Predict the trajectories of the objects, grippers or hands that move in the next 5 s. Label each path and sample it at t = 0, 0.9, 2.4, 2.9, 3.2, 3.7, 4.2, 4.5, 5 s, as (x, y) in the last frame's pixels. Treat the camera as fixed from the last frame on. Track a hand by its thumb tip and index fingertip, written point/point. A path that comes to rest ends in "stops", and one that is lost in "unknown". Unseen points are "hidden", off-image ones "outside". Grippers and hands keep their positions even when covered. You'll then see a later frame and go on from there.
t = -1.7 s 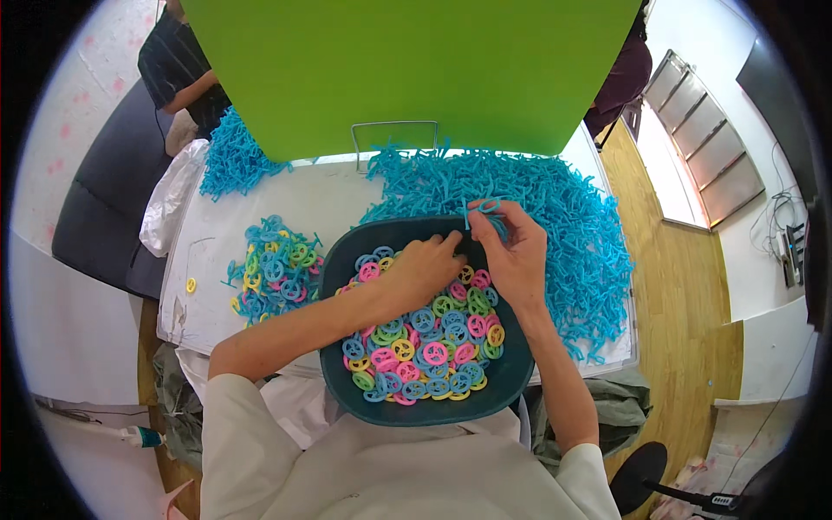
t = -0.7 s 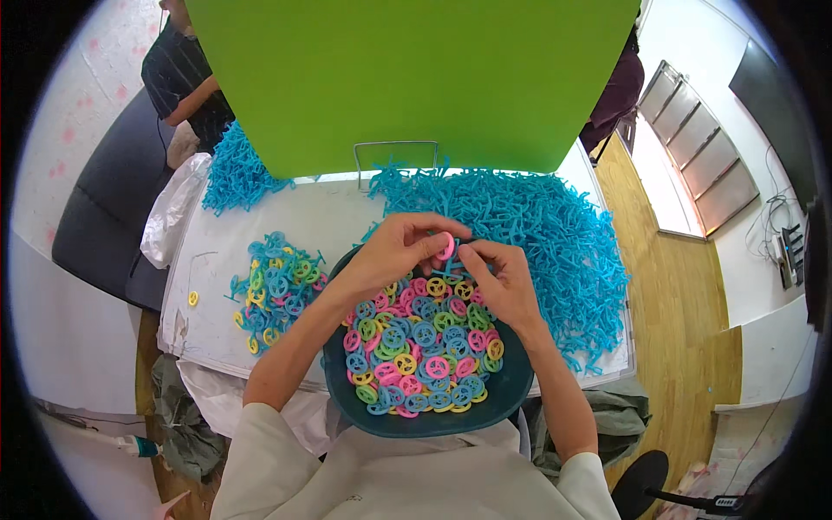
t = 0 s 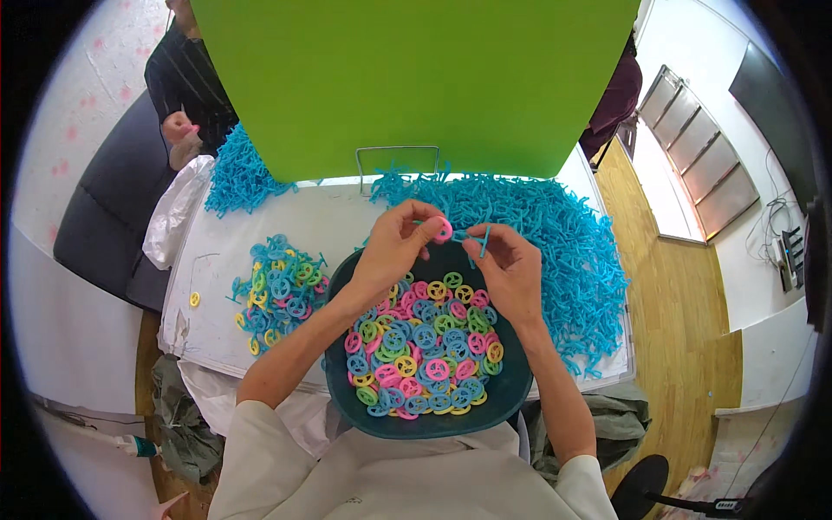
blue plastic toy frame: (473, 238) (466, 246) (460, 238) (482, 230) (490, 234) (466, 246) (476, 240) stops
pink plastic wheel: (442, 230) (446, 235) (454, 251) hidden hidden hidden (475, 265) stops
left hand: (438, 221)/(440, 218) (449, 228)/(448, 226) (453, 241)/(461, 239) (470, 308)/(478, 297) (455, 256)/(451, 246) (437, 231)/(442, 231) (442, 229)/(459, 219) stops
right hand: (468, 245)/(471, 235) (460, 252)/(463, 233) (474, 242)/(481, 222) (478, 239)/(483, 228) (487, 237)/(494, 227) (468, 252)/(470, 241) (472, 241)/(466, 238) stops

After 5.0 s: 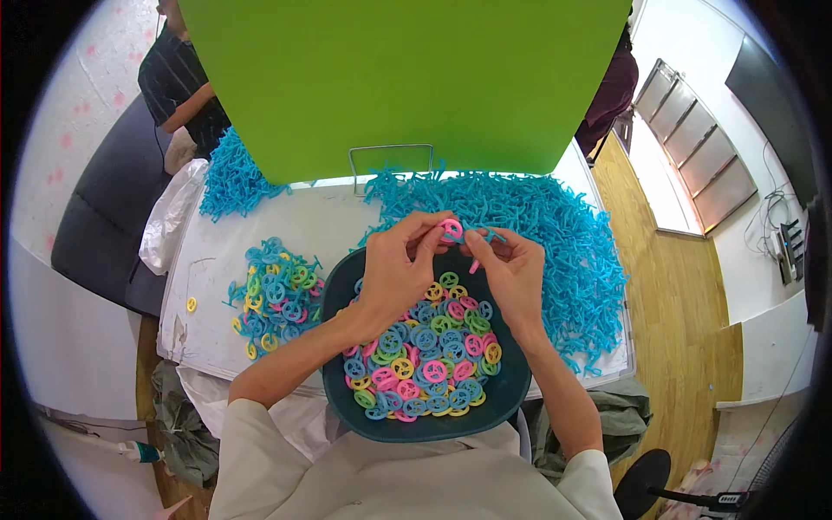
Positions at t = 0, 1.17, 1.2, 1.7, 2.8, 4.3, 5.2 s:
blue plastic toy frame: (473, 238) (374, 230) (326, 235) (231, 325) stops
pink plastic wheel: (474, 265) (394, 261) (352, 270) (237, 337) stops
pink plastic wheel: (451, 230) (340, 229) (293, 233) (222, 331) stops
blue plastic toy frame: hidden hidden hidden hidden hidden (474, 222) (499, 220)
left hand: (439, 230)/(450, 217) (338, 239)/(340, 213) (300, 237)/(302, 211) (215, 314)/(205, 300) (398, 176)/(395, 177) (462, 232)/(464, 218) (445, 290)/(455, 279)
right hand: (469, 235)/(467, 236) (460, 257)/(458, 241) (462, 258)/(459, 243) (447, 257)/(444, 259) (464, 243)/(464, 231) (492, 219)/(488, 210) (495, 222)/(500, 200)

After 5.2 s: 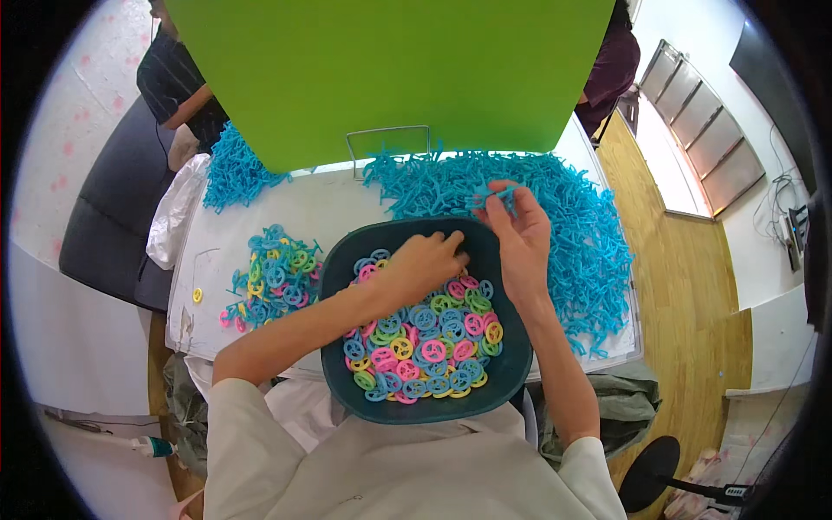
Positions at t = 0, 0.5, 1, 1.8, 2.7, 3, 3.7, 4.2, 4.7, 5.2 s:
blue plastic toy frame: (494, 196) (466, 209) (461, 220) (471, 210) (502, 194) (501, 219) (477, 214) stops
green plastic wheel: hidden (428, 203) (431, 212) (452, 216) (499, 222) (494, 228) (482, 243) (473, 254) stops
left hand: (445, 270)/(455, 260) (423, 198)/(426, 189) (428, 210)/(439, 200) (438, 220)/(457, 194) (467, 246)/(469, 223) (477, 309)/(488, 298) (448, 213)/(448, 213) (438, 216)/(438, 211) (439, 210)/(450, 193) (442, 211)/(451, 198)
right hand: (489, 199)/(494, 176) (475, 216)/(474, 201) (460, 229)/(458, 215) (471, 213)/(464, 203) (506, 189)/(506, 163) (474, 203)/(463, 192) (464, 214)/(468, 209) (449, 226)/(461, 200) (461, 222)/(466, 208) (461, 215)/(470, 210)

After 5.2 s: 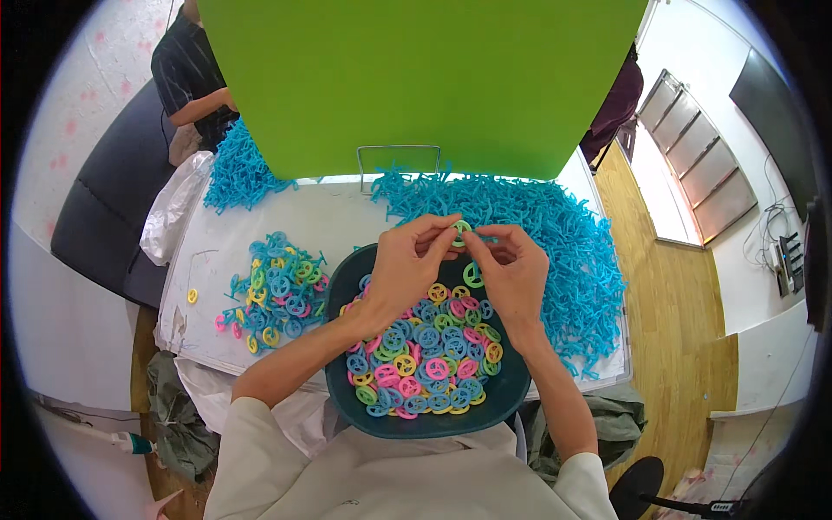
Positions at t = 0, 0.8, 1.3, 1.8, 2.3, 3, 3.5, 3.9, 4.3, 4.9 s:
blue plastic toy frame: (481, 242) (334, 230) hidden hidden hidden hidden hidden hidden hidden hidden
green plastic wheel: (474, 274) (312, 264) (310, 274) hidden hidden hidden hidden hidden hidden hidden
green plastic wheel: (460, 234) (311, 215) (291, 275) stops
blue plastic toy frame: hidden hidden hidden hidden (482, 230) (495, 233) (474, 231) (471, 241) (470, 243) (480, 241)
light blue plastic wheel: hidden hidden hidden hidden hidden hidden (439, 220) (443, 230) (443, 232) (459, 231)
left hand: (453, 233)/(461, 221) (311, 197)/(321, 190) (303, 211)/(305, 202) (421, 197)/(407, 195) (465, 224)/(471, 231) (479, 309)/(485, 299) (441, 220)/(437, 216) (440, 224)/(441, 223) (436, 226)/(438, 223) (446, 228)/(459, 219)
right hand: (470, 239)/(478, 234) (468, 245)/(463, 240) (457, 247)/(454, 245) (465, 248)/(462, 241) (491, 231)/(496, 219) (483, 235)/(492, 222) (485, 237)/(492, 223) (472, 246)/(471, 235) (469, 248)/(470, 239) (479, 235)/(471, 236)

